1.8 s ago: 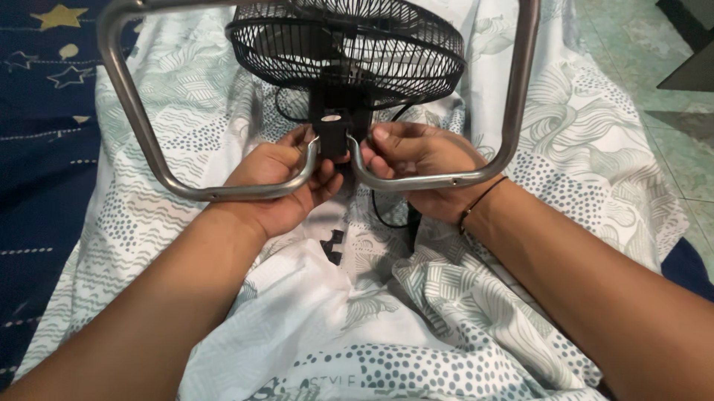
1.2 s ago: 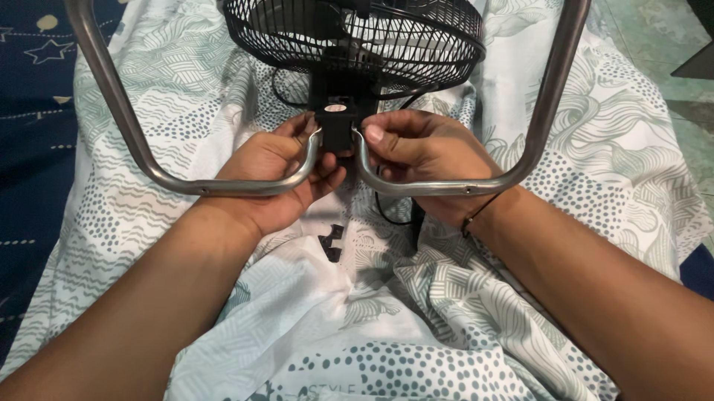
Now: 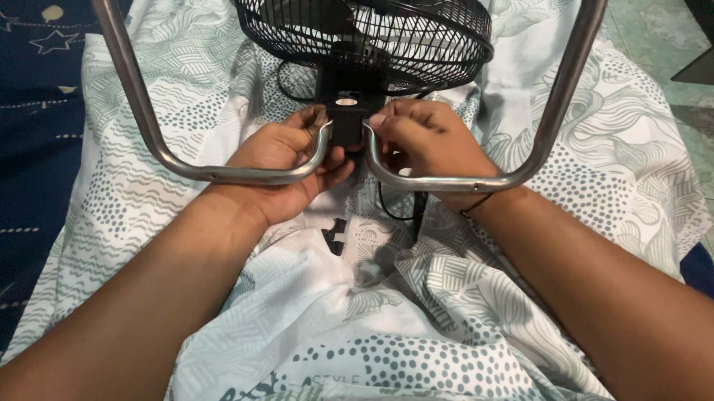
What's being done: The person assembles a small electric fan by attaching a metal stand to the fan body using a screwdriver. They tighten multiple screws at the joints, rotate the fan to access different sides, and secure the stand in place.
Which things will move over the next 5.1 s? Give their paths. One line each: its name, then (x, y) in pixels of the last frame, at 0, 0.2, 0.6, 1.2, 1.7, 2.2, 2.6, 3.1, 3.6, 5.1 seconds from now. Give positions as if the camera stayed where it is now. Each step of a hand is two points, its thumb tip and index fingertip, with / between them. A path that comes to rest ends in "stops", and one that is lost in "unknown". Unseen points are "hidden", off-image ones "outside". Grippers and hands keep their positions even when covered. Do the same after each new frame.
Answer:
black electric fan with metal stand: (357, 58) (357, 59) (358, 58) (358, 53) (345, 51) (380, 27) outside (398, 23) (408, 66) (399, 69)
black-handled screwdriver: (419, 212) (419, 212) (419, 212) (419, 212) (419, 212) (428, 175) (430, 132) (558, 42) (490, 68) hidden
left hand: (318, 148)/(327, 109) (322, 149)/(330, 108) (322, 146)/(335, 106) (326, 149)/(343, 114) (315, 111)/(341, 104) (346, 53)/(388, 67) outside (359, 31)/(348, 43) (354, 112)/(341, 86) (342, 138)/(307, 96)
right hand: (377, 117)/(379, 140) (378, 117)/(374, 140) (381, 115)/(371, 127) (384, 108)/(377, 139) (409, 170)/(440, 174) (401, 136)/(437, 144) (412, 133)/(424, 138) (550, 51)/(533, 52) (467, 111)/(461, 94) (417, 163)/(416, 125)

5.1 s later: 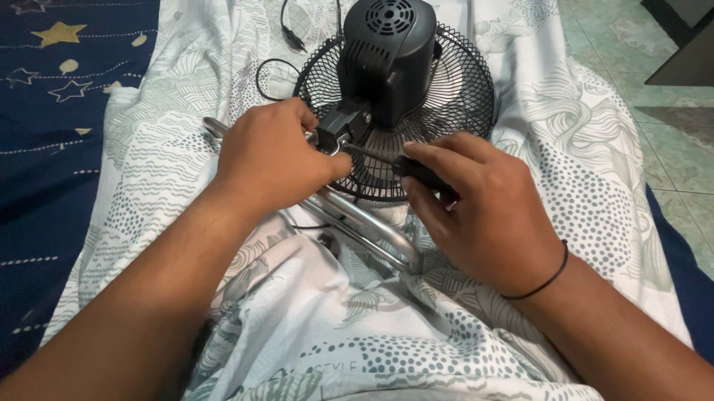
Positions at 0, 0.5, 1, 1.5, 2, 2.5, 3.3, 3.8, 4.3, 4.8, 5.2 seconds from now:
black-handled screwdriver: (411, 169) (383, 191) (394, 206) (395, 208) (390, 212) (373, 204) (375, 206) (362, 200) (363, 206) (364, 207) (372, 213)
left hand: (340, 164)/(307, 128) (334, 182)/(302, 142) (334, 183)/(301, 147) (337, 185)/(305, 153) (333, 187)/(304, 154) (334, 184)/(302, 148) (330, 185)/(305, 145) (323, 191)/(294, 181) (319, 194)/(290, 190) stops
right hand: (408, 185)/(404, 152) (405, 199)/(399, 209) (399, 195)/(400, 213) (401, 205)/(399, 220) (393, 199)/(383, 228) (388, 195)/(386, 224) (391, 190)/(380, 218) (376, 211)/(386, 233) (370, 219)/(376, 236) (366, 218)/(376, 235) (378, 222)/(376, 226)

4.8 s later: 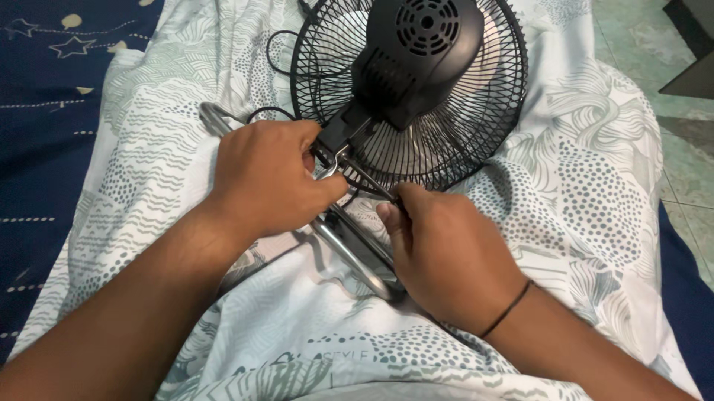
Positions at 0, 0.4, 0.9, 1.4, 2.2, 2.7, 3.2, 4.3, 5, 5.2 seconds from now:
black electric fan with metal stand: (403, 91) (407, 90) (407, 93) (405, 90) (408, 87) (410, 90) (417, 96) (410, 115) (408, 47) (388, 31)
black-handled screwdriver: (390, 197) (397, 204) (401, 214) (401, 212) (407, 202) (402, 184) (613, 84) (592, 126) (596, 3) outside
left hand: (333, 176)/(302, 173) (336, 177)/(304, 173) (336, 177)/(306, 174) (339, 177)/(305, 172) (342, 174)/(311, 165) (342, 183)/(322, 141) (266, 153)/(283, 127) (289, 159)/(274, 137) (311, 127)/(337, 132) (318, 149)/(326, 119)
right hand: (380, 209)/(387, 227) (392, 215)/(387, 218) (395, 194)/(378, 219) (396, 190)/(373, 212) (381, 208)/(377, 212) (399, 188)/(396, 213) outside/(588, 41) (546, 21)/(506, 64) outside outside

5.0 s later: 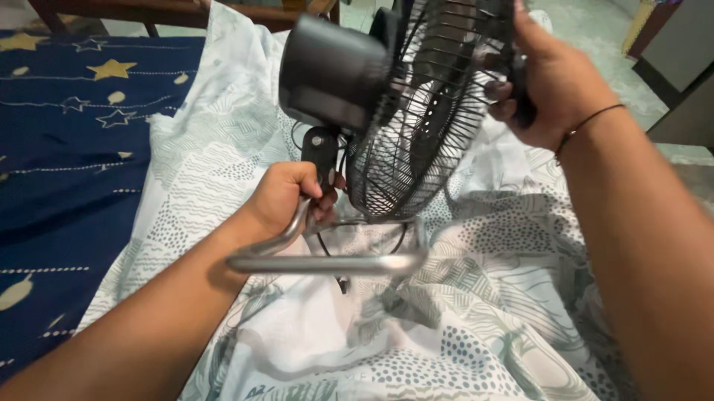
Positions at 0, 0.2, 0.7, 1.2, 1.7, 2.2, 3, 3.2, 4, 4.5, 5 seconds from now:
black electric fan with metal stand: (390, 117) (373, 106) (349, 95) (305, 95) (345, 110) (357, 121) (346, 130) (327, 119) (335, 133) (350, 118) (340, 114)
black-handled screwdriver: (520, 89) (498, 89) (443, 161) (439, 200) (439, 200) (439, 200) (439, 200) (439, 200) (439, 200) hidden hidden
small black rubber foot: hidden hidden hidden hidden hidden hidden (361, 271) (378, 248) (456, 147) (370, 184) (354, 163)
left hand: (313, 184)/(335, 187) (319, 203)/(326, 177) (300, 202)/(320, 170) (283, 190)/(303, 164) (348, 154)/(360, 156) (362, 172)/(337, 196) (316, 106)/(302, 133) (254, 82)/(260, 122) (324, 182)/(324, 178) (329, 197)/(336, 179) (326, 181)/(337, 164)
right hand: (519, 7)/(491, 37) (479, 16)/(453, 45) (436, 176)/(441, 162) (407, 175)/(401, 177) (450, 125)/(467, 111) (340, 306)/(337, 276) (353, 297)/(356, 281) (364, 235)/(382, 235) (464, 147)/(460, 136) (383, 194)/(381, 179) (359, 176)/(357, 160)

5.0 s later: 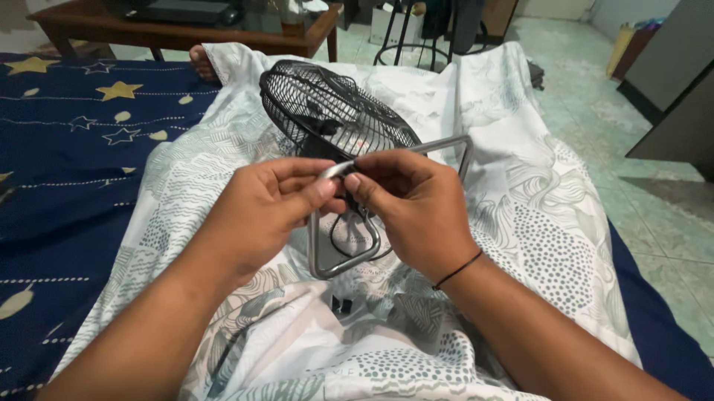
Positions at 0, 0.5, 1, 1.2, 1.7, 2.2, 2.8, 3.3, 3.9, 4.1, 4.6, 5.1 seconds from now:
black-handled screwdriver: hidden hidden hidden hidden hidden hidden hidden (417, 205) (438, 195) (440, 224) (435, 238) (429, 238)
small black rubber foot: (351, 169) (348, 173) (342, 173) (340, 174) (353, 173) (344, 173) (347, 183) (334, 156) (345, 168) (347, 176) (351, 182) (351, 185)
left hand: (326, 186)/(335, 171) (319, 192)/(333, 172) (320, 194)/(333, 175) (318, 191)/(331, 175) (318, 191)/(331, 175) (321, 178)/(332, 181) (342, 167)/(343, 189) (325, 143)/(333, 167) (334, 155)/(343, 175) (336, 162)/(346, 179) (343, 168)/(348, 176) (343, 172)/(349, 182)
right hand: (356, 181)/(354, 167) (354, 188)/(351, 168) (344, 185)/(346, 164) (343, 186)/(345, 165) (359, 186)/(360, 172) (350, 187)/(351, 171) (367, 192)/(381, 190) (414, 203)/(434, 199) (448, 192)/(456, 224) (452, 230)/(447, 243) (430, 250)/(435, 225) (423, 250)/(429, 218)

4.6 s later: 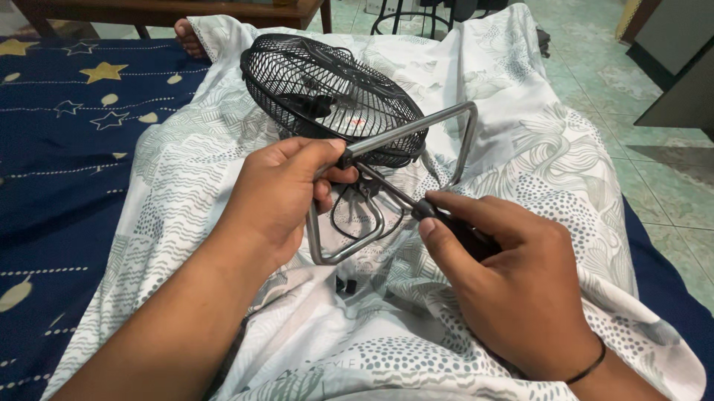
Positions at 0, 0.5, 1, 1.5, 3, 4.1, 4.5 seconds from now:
black-handled screwdriver: (433, 215) (427, 215) (418, 217) (409, 221) (417, 219) (410, 233) (404, 233)
small black rubber foot: (345, 159) (345, 163) (343, 168) (341, 172) (347, 175) (340, 173) (342, 180)
left hand: (335, 145)/(342, 154) (336, 150)/(342, 160) (333, 156)/(339, 167) (332, 158)/(336, 167) (335, 162)/(339, 171) (326, 155)/(339, 171) (336, 165)/(338, 176)
right hand: (428, 227)/(433, 201) (421, 227)/(426, 194) (419, 231)/(423, 216) (421, 226)/(430, 244) (413, 234)/(424, 217) (420, 225)/(403, 250) (413, 237)/(402, 253)

